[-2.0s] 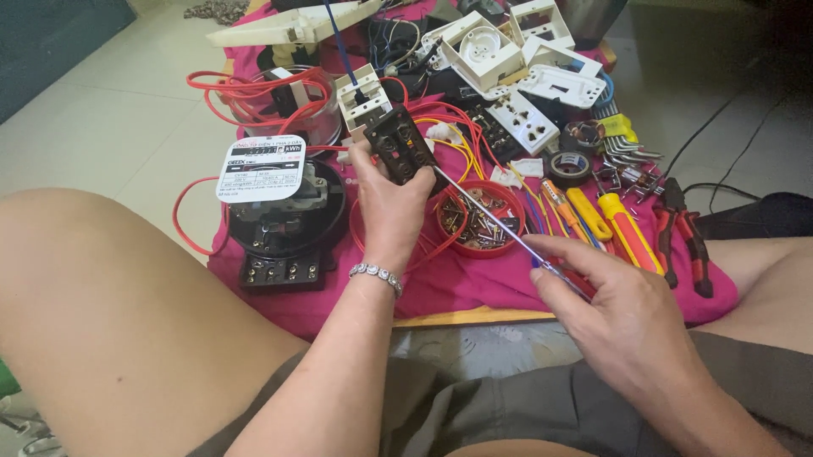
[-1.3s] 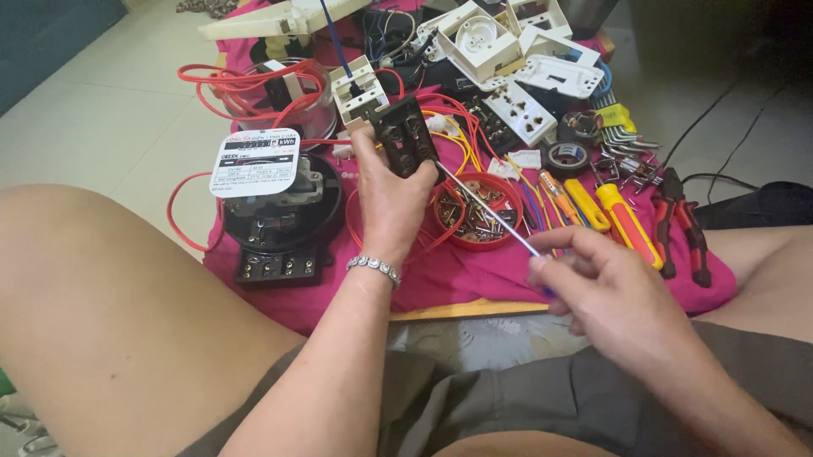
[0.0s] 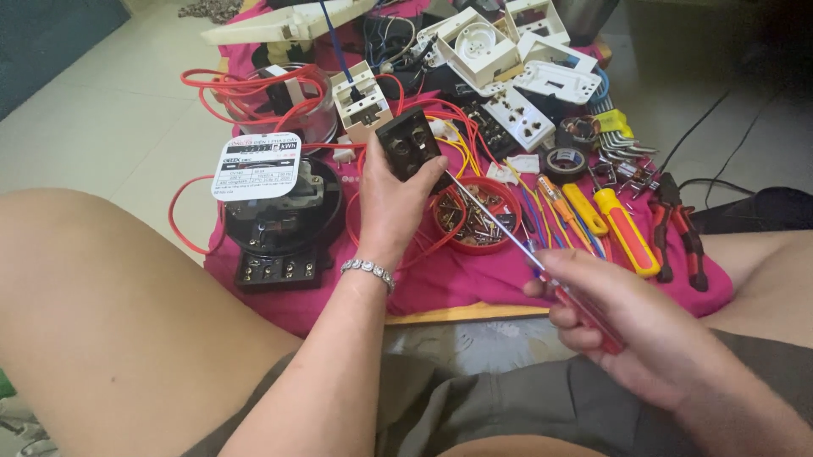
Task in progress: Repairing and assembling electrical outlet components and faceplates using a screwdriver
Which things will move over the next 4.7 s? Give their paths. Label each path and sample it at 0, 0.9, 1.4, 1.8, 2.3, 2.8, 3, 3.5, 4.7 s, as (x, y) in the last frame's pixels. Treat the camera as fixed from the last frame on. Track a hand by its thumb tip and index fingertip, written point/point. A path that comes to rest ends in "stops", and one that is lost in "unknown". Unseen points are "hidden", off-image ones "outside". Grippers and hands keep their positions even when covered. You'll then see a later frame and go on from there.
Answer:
left hand: (442, 165)/(411, 137) (418, 146)/(409, 134) (420, 148)/(413, 137) (426, 149)/(417, 134) (420, 143)/(412, 130) (421, 145)/(413, 131) (420, 144)/(413, 129) (426, 146)/(420, 132) (430, 149)/(424, 135)
right hand: (557, 256)/(534, 269) (537, 275)/(524, 252) (567, 248)/(536, 272) (555, 260)/(531, 251) (542, 278)/(526, 246) (569, 251)/(538, 256) (573, 244)/(543, 268) (558, 263)/(528, 245) (542, 270)/(515, 241)

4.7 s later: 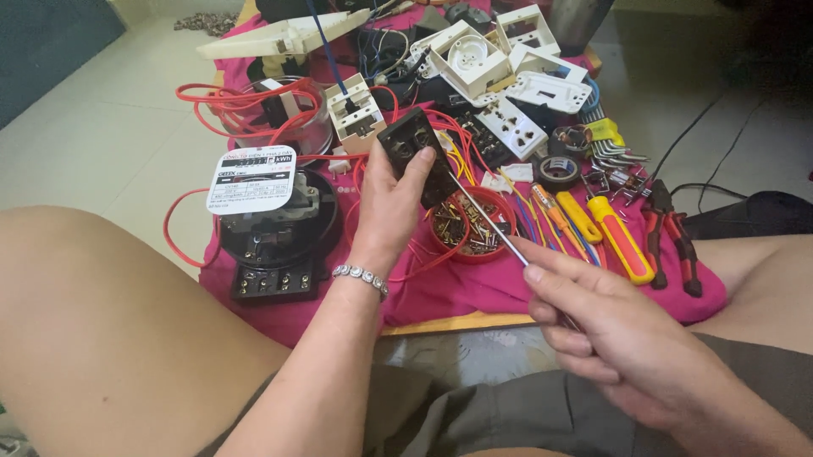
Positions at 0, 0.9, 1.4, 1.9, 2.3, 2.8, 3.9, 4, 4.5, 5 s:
black socket base: (418, 155) (408, 163) (407, 173) (398, 179) (423, 206) (407, 185) (414, 186) (412, 188) (417, 190) (457, 210)
red-handled long screwdriver: (527, 263) (531, 258) (532, 212) (522, 221) (534, 214) (528, 213) (525, 210) (525, 209) (581, 309) (581, 309)
left hand: (425, 156)/(419, 142) (409, 154)/(401, 147) (359, 143)/(387, 153) (361, 137)/(388, 150) (399, 164)/(421, 183) (401, 164)/(385, 156) (397, 159)/(402, 164) (397, 163)/(402, 167) (407, 173)/(407, 166) (438, 188)/(455, 192)
right hand: (538, 276)/(511, 247) (549, 265)/(513, 247) (540, 232)/(532, 204) (531, 234)/(529, 214) (544, 234)/(542, 213) (540, 233)/(536, 218) (539, 231)/(536, 219) (540, 231)/(537, 218) (544, 216)/(546, 202) (577, 152)/(590, 141)

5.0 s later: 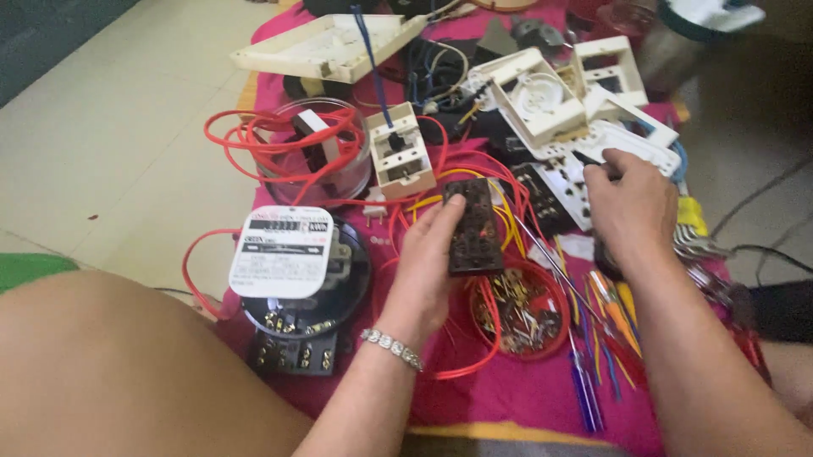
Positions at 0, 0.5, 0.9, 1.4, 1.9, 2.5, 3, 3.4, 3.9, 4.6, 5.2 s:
black socket base: (473, 226) (496, 236) (494, 232) (488, 225) (467, 221) (443, 222) (439, 207) (434, 192) (441, 195) (455, 201) (466, 206)
yellow socket faceplate: hidden (615, 97) (612, 110) (638, 110) (529, 187) (473, 215) (462, 208) (465, 199) (471, 203) (463, 207) (510, 187)
white box with round socket: (539, 102) (575, 111) (476, 123) stops
left hand: (454, 204)/(471, 207) (480, 215)/(494, 209) (481, 213)/(492, 202) (474, 209)/(485, 195) (449, 203)/(462, 194) (399, 192)/(466, 187) (412, 183)/(459, 178) (478, 200)/(464, 177) (486, 202)/(476, 183) (457, 186)/(468, 186) (413, 174)/(473, 177)
right hand: (595, 170)/(609, 159) (558, 153)/(636, 112) (588, 141)/(622, 125) (632, 155)/(665, 139) (563, 227)/(576, 180) (492, 266)/(475, 229) (485, 270)/(471, 245) (480, 268)/(493, 208) (468, 273)/(495, 204) (465, 273)/(491, 206) (529, 225)/(506, 226)

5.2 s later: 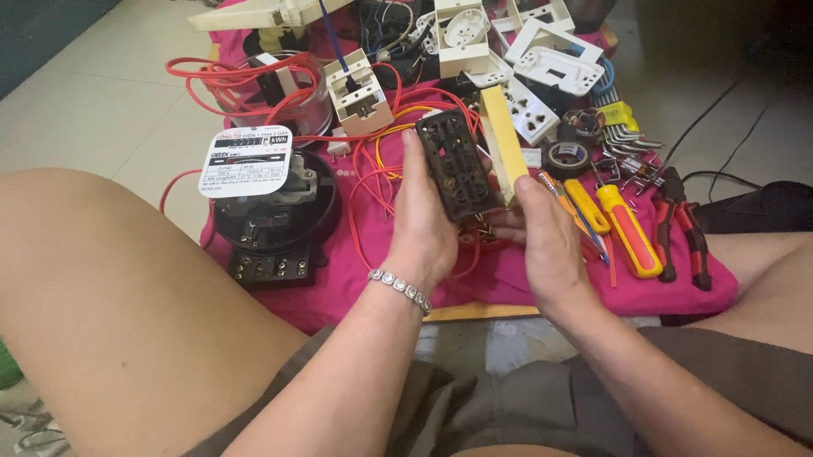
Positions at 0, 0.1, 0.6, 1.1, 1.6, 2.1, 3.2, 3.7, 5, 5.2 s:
black socket base: (457, 165) (454, 164) (454, 162) (451, 166) (453, 168) (449, 167) (454, 158) (436, 141) stops
yellow socket faceplate: (503, 143) (505, 144) (509, 142) (513, 145) (507, 151) (509, 151) (506, 134) (473, 146) (471, 154) (473, 157)
left hand: (399, 130)/(464, 134) (399, 137)/(455, 133) (395, 136)/(450, 128) (392, 131)/(436, 119) (396, 125)/(435, 125) (459, 142)/(434, 134) (447, 123)/(422, 114) (480, 138)/(438, 109) (484, 150)/(458, 124) (486, 152)/(461, 128)
right hand: (523, 181)/(500, 187) (525, 179)/(500, 189) (527, 174)/(503, 186) (529, 172)/(509, 183) (526, 172)/(502, 193) (531, 172)/(505, 193) (505, 180)/(518, 164) (468, 212)/(506, 154) (468, 211)/(495, 164) (492, 191)/(487, 171)

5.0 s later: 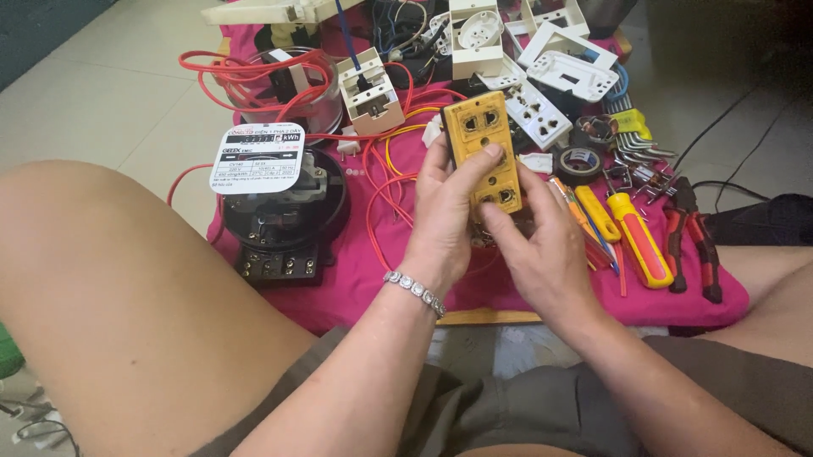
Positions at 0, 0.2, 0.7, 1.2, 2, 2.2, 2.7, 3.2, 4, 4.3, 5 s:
black socket base: (450, 146) (452, 146) hidden hidden hidden hidden (362, 102) (403, 148) hidden hidden hidden
yellow socket faceplate: (484, 155) (486, 159) (485, 161) (514, 147) (489, 153) (469, 144) (385, 117) (421, 162) (432, 172) (437, 174) (452, 179)
red dish of screws: (491, 227) (491, 227) (491, 227) (491, 227) (491, 227) (491, 227) (478, 213) (484, 213) (501, 228) stops
left hand: (498, 152)/(471, 125) (499, 154)/(474, 129) (494, 148)/(476, 135) (520, 161)/(498, 154) (502, 157)/(477, 149) (486, 146)/(460, 143) (405, 144)/(383, 113) (428, 181)/(413, 156) (442, 183)/(420, 165) (444, 186)/(423, 166) (454, 193)/(436, 166)
right hand: (479, 213)/(507, 166) (504, 193)/(498, 173) (504, 190)/(498, 183) (527, 173)/(519, 175) (505, 181)/(497, 179) (530, 179)/(519, 180) (510, 216)/(504, 202) (513, 235)/(512, 217) (550, 210)/(543, 195) (570, 214)/(540, 225) (549, 230)/(509, 241)

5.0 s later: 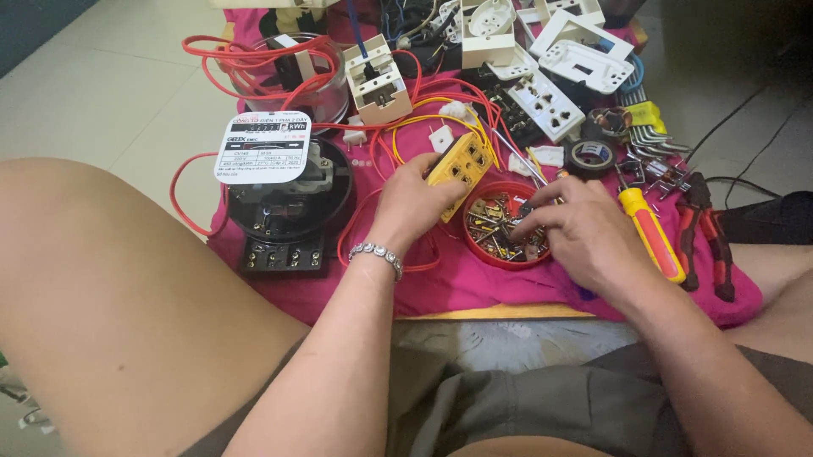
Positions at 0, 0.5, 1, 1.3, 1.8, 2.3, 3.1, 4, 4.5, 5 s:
right hand: (557, 227)/(516, 238) (551, 228)/(508, 236) (545, 233)/(498, 239) (551, 228)/(505, 233) (552, 221)/(513, 220) stops

